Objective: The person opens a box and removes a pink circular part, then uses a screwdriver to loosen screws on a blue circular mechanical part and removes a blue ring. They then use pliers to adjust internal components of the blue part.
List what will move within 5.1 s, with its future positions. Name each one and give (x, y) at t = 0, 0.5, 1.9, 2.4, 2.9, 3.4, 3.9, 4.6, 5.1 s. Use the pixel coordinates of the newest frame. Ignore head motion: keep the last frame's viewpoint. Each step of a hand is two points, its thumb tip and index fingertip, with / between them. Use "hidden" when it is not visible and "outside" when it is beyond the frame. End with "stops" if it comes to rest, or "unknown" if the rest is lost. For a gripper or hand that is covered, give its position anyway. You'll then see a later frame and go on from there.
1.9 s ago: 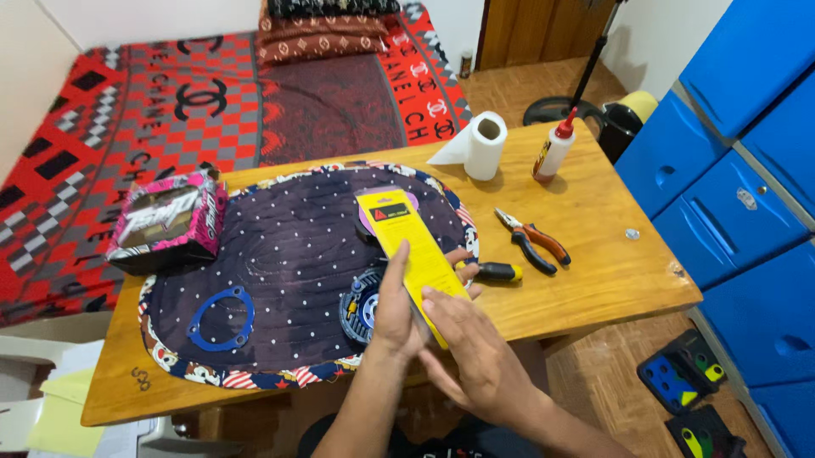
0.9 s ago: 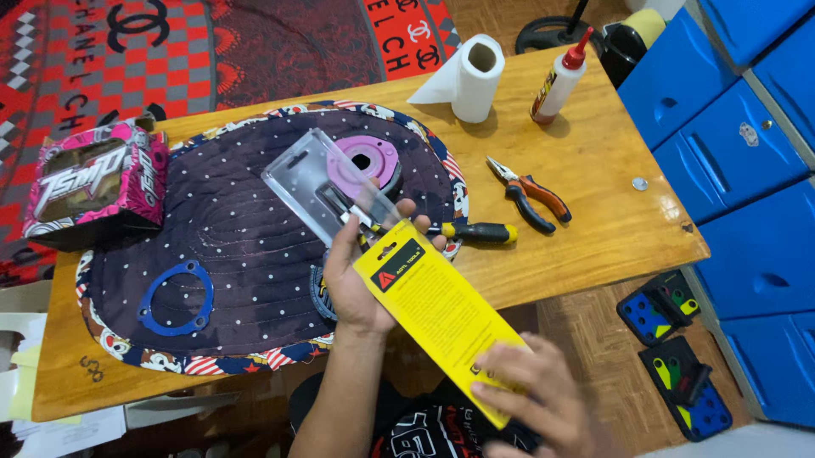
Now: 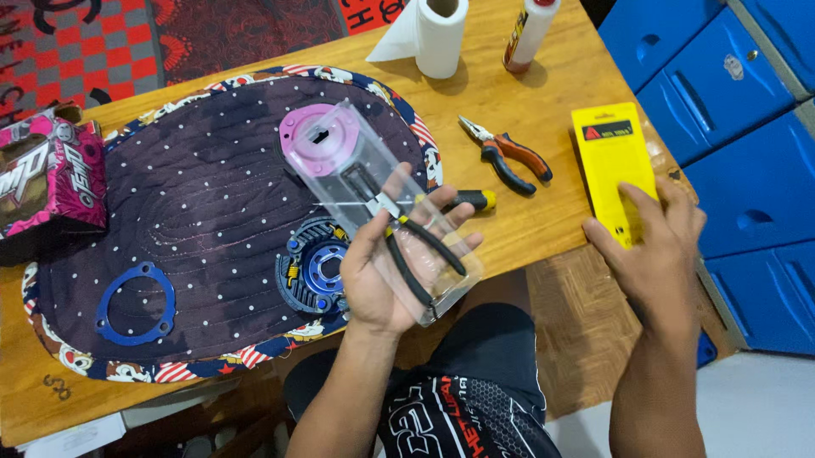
yellow backing card: (618, 176) (606, 195) stops
clear plastic blister tray: (382, 212) (413, 212) (575, 118) (575, 138) stops
black and yellow snap ring pliers: (397, 223) (437, 229) (630, 280) (518, 317) (423, 317) (389, 298) (342, 292) (347, 294) (357, 288)
blue clutch assembly with yellow springs: (322, 267) (322, 267) (322, 267) (322, 267) (313, 283) (303, 278) (303, 274) (306, 278) (309, 281)
left hand: (379, 211)/(408, 164) (408, 220)/(437, 173) (591, 135)/(564, 93) (422, 295)/(434, 254) (334, 328)/(261, 260) (331, 340)/(249, 260) (334, 329)/(258, 275) (336, 327)/(262, 273) (341, 336)/(260, 270)
right hand: (588, 230)/(625, 192) (478, 302)/(485, 272) (661, 288)/(608, 271) (537, 289)/(519, 344) (440, 297)/(412, 345) (396, 275)/(393, 329) (334, 272)/(372, 316) (339, 271)/(368, 311) (347, 272)/(388, 308)

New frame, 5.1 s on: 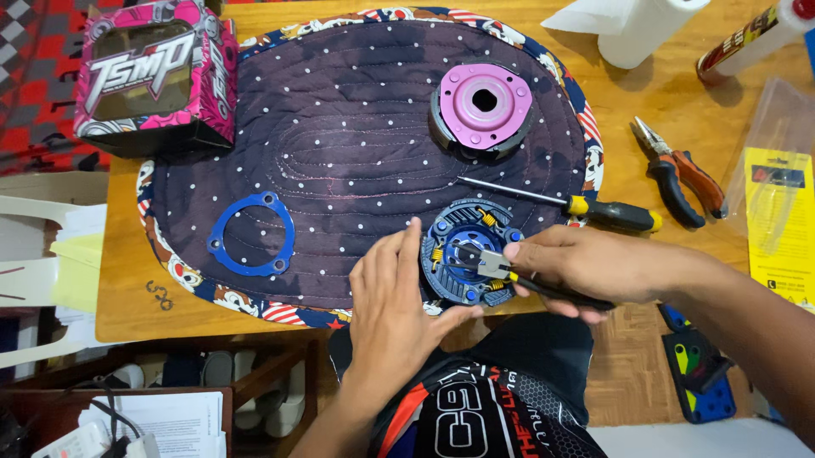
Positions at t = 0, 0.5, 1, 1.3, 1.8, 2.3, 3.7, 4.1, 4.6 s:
black and yellow snap ring pliers: (504, 268) (548, 249) (516, 268) (483, 282) (482, 282) (484, 268) (491, 277) (496, 275) (493, 285)
blue clutch assembly with yellow springs: (470, 252) (474, 258) (439, 262) (459, 243) (462, 235) (459, 238) (468, 244) (470, 252) (469, 251)
left hand: (480, 315)/(413, 221) (477, 319)/(427, 233) (361, 274)/(403, 215) (422, 263)/(427, 197) (446, 273)/(427, 190) (458, 266)/(424, 190) (476, 259)/(436, 198) (472, 264)/(449, 202) (487, 260)/(466, 203)
right hand: (503, 250)/(531, 299) (535, 271)/(526, 272) (507, 290)/(492, 283) (496, 281)/(485, 313) (499, 269)/(493, 311) (497, 260)/(488, 302) (532, 225)/(514, 315) (527, 223)/(530, 320) (518, 234)/(522, 330)

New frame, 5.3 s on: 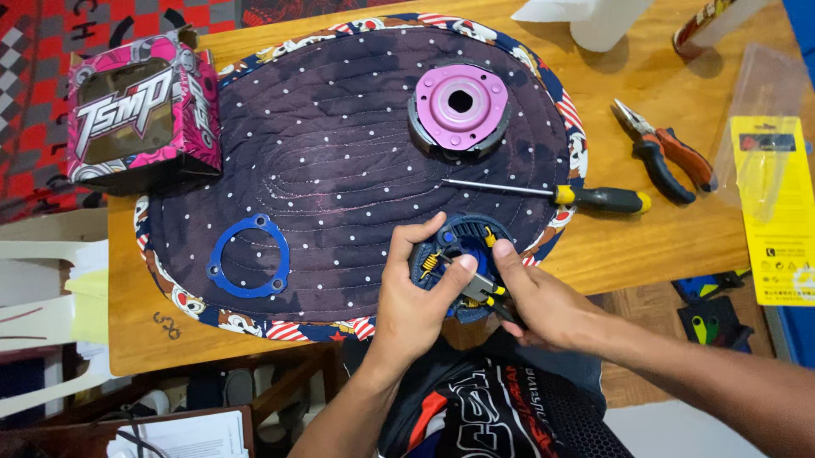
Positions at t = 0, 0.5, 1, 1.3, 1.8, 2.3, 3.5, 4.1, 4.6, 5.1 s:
black and yellow snap ring pliers: (488, 294) (490, 303) (483, 305) (484, 308) (489, 305) (486, 309) (486, 322) (492, 319) (489, 317) (493, 326)
blue clutch assembly with yellow springs: (461, 263) (463, 274) (460, 271) (462, 274) (466, 275) (465, 278) (468, 285) stops
left hand: (471, 261)/(447, 223) (477, 286)/(459, 219) (474, 280)/(466, 220) (477, 282)/(467, 222) (481, 278)/(465, 227) (476, 280)/(464, 229) (485, 295)/(476, 233) (493, 288)/(477, 233) (483, 285)/(474, 231) (482, 288)/(472, 237)
right hand: (502, 242)/(507, 316) (511, 249)/(528, 345) (508, 246)/(502, 334) (503, 253)/(506, 341) (501, 260)/(519, 332) (526, 242)/(513, 348) (521, 283)/(509, 362) (503, 283)/(518, 352) (537, 260)/(504, 349) (528, 289)/(504, 336)

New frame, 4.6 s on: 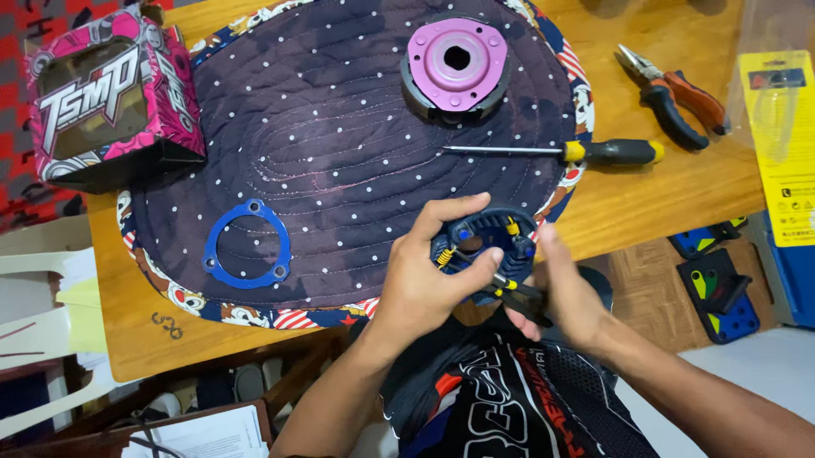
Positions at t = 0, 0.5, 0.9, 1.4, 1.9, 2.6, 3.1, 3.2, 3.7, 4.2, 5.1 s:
black and yellow snap ring pliers: (502, 286) (505, 293) (503, 294) (499, 297) (504, 287) (572, 211) (506, 223) (505, 222) (511, 222) (478, 272) (412, 260)
blue clutch assembly with yellow springs: (483, 254) (482, 258) (483, 256) (482, 254) (482, 253) (422, 246) (409, 258) (409, 257) (421, 272) (410, 256) (373, 219)
left hand: (496, 255)/(482, 197) (495, 258)/(482, 204) (480, 250)/(481, 207) (477, 248)/(477, 207) (486, 242)/(477, 199) (349, 224)/(380, 197) (425, 329)/(351, 219) (429, 313)/(351, 224) (448, 333)/(357, 250) (442, 320)/(342, 242) (370, 280)/(314, 198)
right hand: (550, 222)/(519, 318) (539, 252)/(516, 303) (551, 228)/(513, 311) (537, 257)/(526, 326) (549, 227)/(521, 324) (576, 243)/(579, 203) (507, 252)/(522, 198) (511, 254)/(523, 202) (524, 242)/(525, 200) (500, 254)/(475, 309) (424, 235)/(427, 292)

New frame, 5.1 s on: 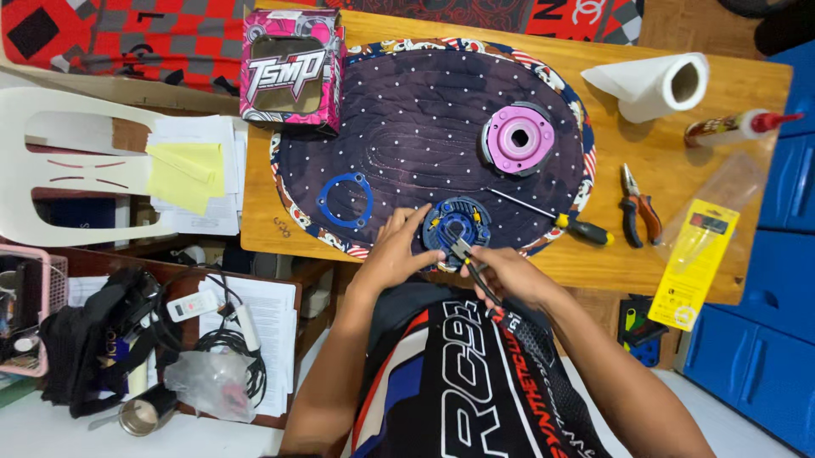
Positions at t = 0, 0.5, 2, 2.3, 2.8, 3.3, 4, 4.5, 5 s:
blue clutch assembly with yellow springs: (456, 229) (456, 229) (462, 225) (457, 225) (458, 223) (459, 223) (461, 221) (467, 215) (469, 216)
left hand: (443, 259)/(427, 204) (438, 245)/(431, 200) (444, 242)/(441, 202) (440, 239)/(437, 202) (442, 235)/(440, 203) (443, 230)/(439, 204) (446, 231)/(439, 204) (449, 233)/(480, 183) (458, 249)/(479, 182)
right hand: (477, 247)/(465, 275) (472, 242)/(462, 272) (480, 244)/(465, 267) (477, 240)/(461, 263) (476, 236)/(460, 260) (478, 239)/(468, 272) (481, 235)/(475, 274) (503, 225)/(483, 272) (511, 217)/(485, 272)

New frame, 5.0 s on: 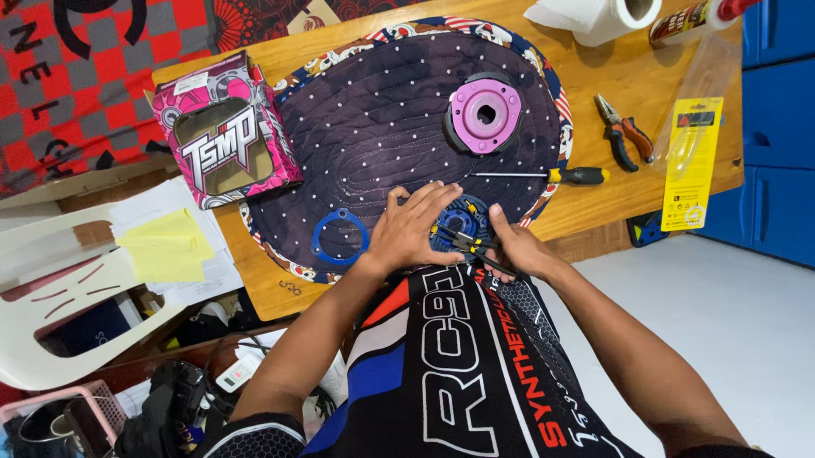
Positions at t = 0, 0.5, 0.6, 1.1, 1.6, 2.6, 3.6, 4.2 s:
left hand: (460, 262)/(456, 188) (465, 257)/(458, 188) (466, 257)/(458, 188) (464, 253)/(463, 189) (469, 252)/(462, 190) (469, 253)/(466, 189) (473, 248)/(468, 188) (475, 248)/(475, 190)
right hand: (500, 205)/(492, 262) (500, 209)/(492, 268) (499, 206)/(493, 268) (484, 211)/(489, 271) (496, 201)/(494, 269) (487, 214)/(498, 273) (477, 223)/(495, 272) (490, 211)/(491, 271)

